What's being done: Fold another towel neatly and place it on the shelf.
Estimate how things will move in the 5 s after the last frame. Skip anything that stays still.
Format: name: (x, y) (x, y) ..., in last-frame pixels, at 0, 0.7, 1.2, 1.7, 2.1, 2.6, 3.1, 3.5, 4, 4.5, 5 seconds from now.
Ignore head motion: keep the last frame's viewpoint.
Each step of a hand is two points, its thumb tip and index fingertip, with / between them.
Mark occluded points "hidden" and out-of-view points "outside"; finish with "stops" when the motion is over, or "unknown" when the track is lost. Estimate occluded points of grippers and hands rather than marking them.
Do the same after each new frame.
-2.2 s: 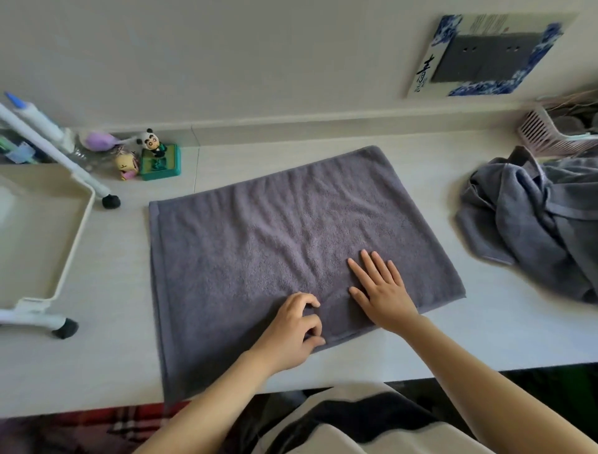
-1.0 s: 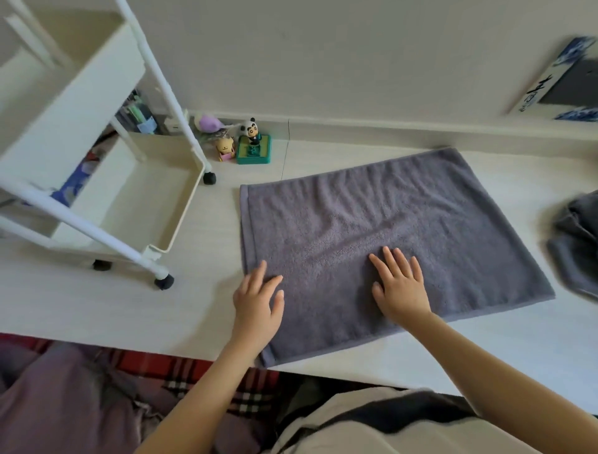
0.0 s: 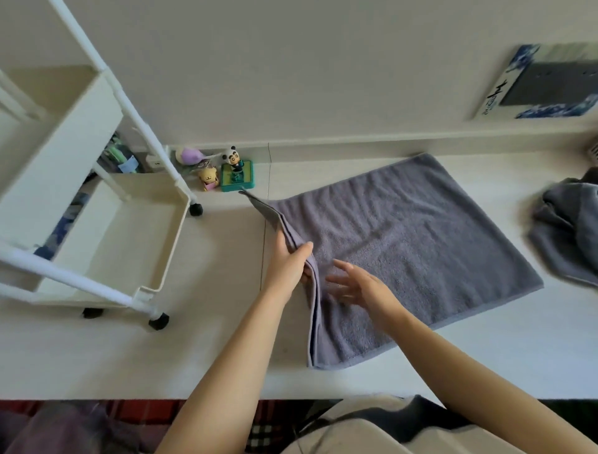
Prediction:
gray-purple towel: (397, 248) (409, 243) (409, 241) (428, 246) (425, 253) (421, 252) (416, 253) (426, 243) (449, 267) (440, 284) (430, 295)
left hand: (311, 243)/(293, 222) (360, 219)/(362, 208) (371, 235)/(361, 217) (397, 277)/(390, 265) (382, 276)/(372, 254) (375, 217)/(367, 212) (364, 174)/(355, 177) (369, 168)/(359, 172) (383, 259)/(387, 259) (391, 313)/(387, 308) (381, 330)/(373, 337)
right hand: (345, 264)/(331, 260) (404, 265)/(412, 273) (418, 263)/(424, 271) (449, 256)/(444, 249) (481, 272)/(486, 256) (482, 221)/(484, 213) (453, 171)/(454, 170) (477, 168)/(480, 169) (532, 264)/(543, 258) (533, 327)/(537, 324) (518, 344)/(522, 345)

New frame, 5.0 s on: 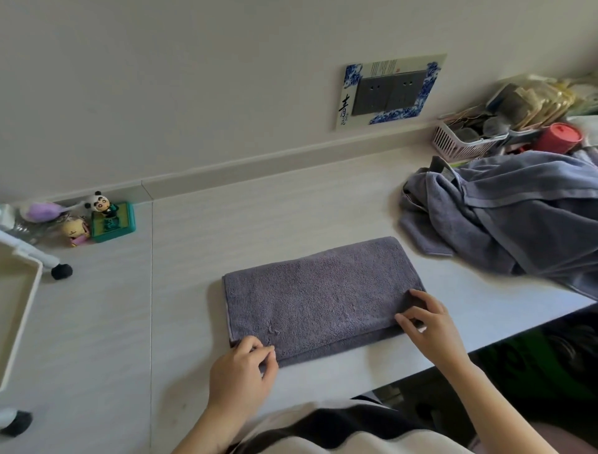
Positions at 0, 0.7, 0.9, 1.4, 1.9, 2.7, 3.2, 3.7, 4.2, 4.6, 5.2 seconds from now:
gray-purple towel: (322, 301) (326, 301) (326, 301) (334, 296) (353, 295) (395, 275) (407, 278) (400, 281) (390, 286) (297, 295) outside
left hand: (273, 355)/(270, 363) (315, 294)/(301, 269) (290, 304)/(277, 282) (260, 311)/(230, 311) (313, 270)/(298, 266) (427, 257)/(405, 246) (398, 272)/(393, 258) (400, 279)/(397, 256) (373, 279)/(353, 286) (277, 299)/(258, 300) outside
right hand: (398, 326)/(401, 326) (316, 277)/(314, 260) (340, 276)/(344, 258) (312, 279)/(310, 256) (329, 272)/(313, 269) (445, 260)/(419, 272) (421, 276)/(418, 279) (421, 279)/(423, 279) (402, 280)/(409, 284) (314, 274)/(304, 268) outside

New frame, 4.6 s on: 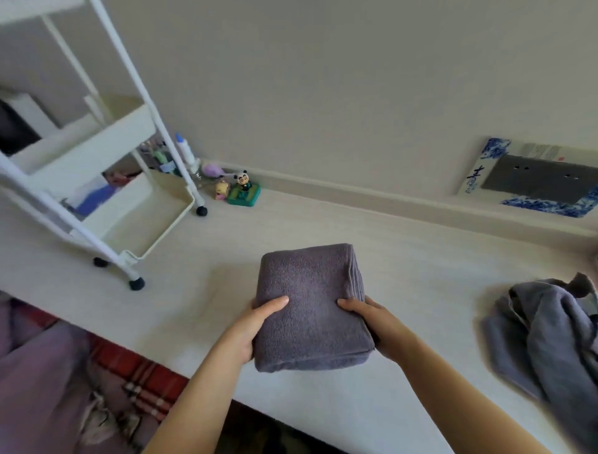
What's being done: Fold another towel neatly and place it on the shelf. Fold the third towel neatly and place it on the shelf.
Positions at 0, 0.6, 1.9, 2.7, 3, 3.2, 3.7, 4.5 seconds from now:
gray-purple towel: (311, 307) (70, 160) (24, 100) outside stops
gray-purple towel: (575, 342) (575, 342) (575, 342) (575, 342) (575, 342) (575, 342) (575, 342) outside
left hand: (295, 301)/(286, 296) (70, 163)/(59, 160) (47, 126)/outside (188, 136)/(183, 121) (334, 206)/(343, 203) (418, 244)/(430, 245) (559, 334)/(567, 341) (586, 295)/(597, 306)
right hand: (336, 300)/(337, 293) (158, 153)/(162, 155) (95, 108)/(70, 88) (225, 146)/(222, 124) (378, 226)/(382, 205) (472, 280)/(474, 260) outside outside

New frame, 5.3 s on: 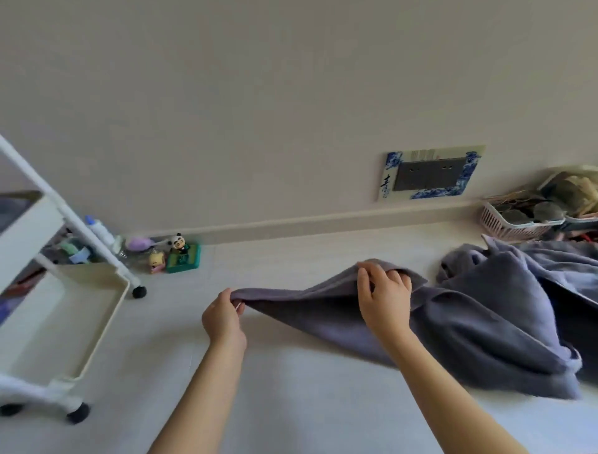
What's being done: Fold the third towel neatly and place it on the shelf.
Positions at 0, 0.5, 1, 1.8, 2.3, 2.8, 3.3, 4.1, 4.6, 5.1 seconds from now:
gray-purple towel: (448, 323) (271, 355) (284, 359) (320, 317) (327, 317) (305, 334) (275, 345) (291, 361) (306, 344) (297, 332)
left hand: (231, 290)/(233, 292) (102, 403)/(109, 402) (119, 388)/(131, 383) (187, 215)/(188, 212) (205, 227)/(214, 224) (174, 248)/(179, 250) (158, 328)/(159, 315) (209, 342)/(196, 322) (208, 340)/(195, 324) (253, 351)/(240, 331)
right hand: (365, 271)/(360, 267) (198, 287)/(199, 284) (210, 292)/(209, 288) (301, 234)/(296, 229) (314, 252)/(313, 263) (183, 321)/(185, 343) (163, 366)/(160, 370) (268, 336)/(274, 347) (305, 302)/(311, 285) (283, 328)/(291, 306)

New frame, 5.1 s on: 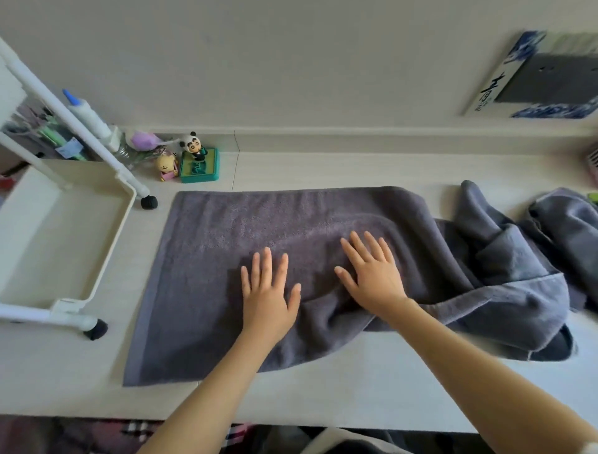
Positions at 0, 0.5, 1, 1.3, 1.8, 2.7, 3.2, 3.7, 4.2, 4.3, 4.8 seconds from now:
gray-purple towel: (350, 271) (347, 282) (348, 294) (348, 294) (354, 303) (487, 282) (550, 299) outside outside outside outside
left hand: (297, 285)/(281, 259) (318, 305)/(295, 268) (326, 344)/(317, 296) (320, 348)/(308, 304) (394, 308)/(377, 264) outside/(593, 186) outside outside outside outside outside
right hand: (336, 266)/(344, 240) (388, 344)/(401, 308) (385, 338)/(399, 317) (400, 338)/(416, 307) (473, 291)/(475, 276) outside outside outside outside outside outside

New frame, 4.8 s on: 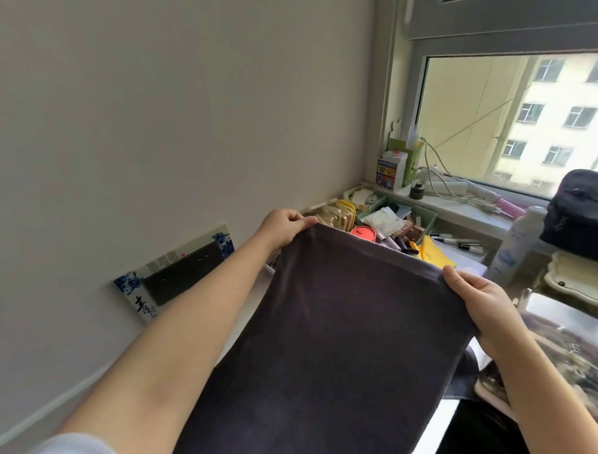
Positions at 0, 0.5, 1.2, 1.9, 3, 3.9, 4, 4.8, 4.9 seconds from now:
gray-purple towel: (332, 351) outside outside outside outside outside outside outside outside
left hand: (316, 218)/(307, 231) (138, 267)/(149, 284) outside outside outside outside outside outside outside
right hand: (440, 264)/(428, 276) (219, 377)/(206, 394) outside outside outside outside outside outside outside

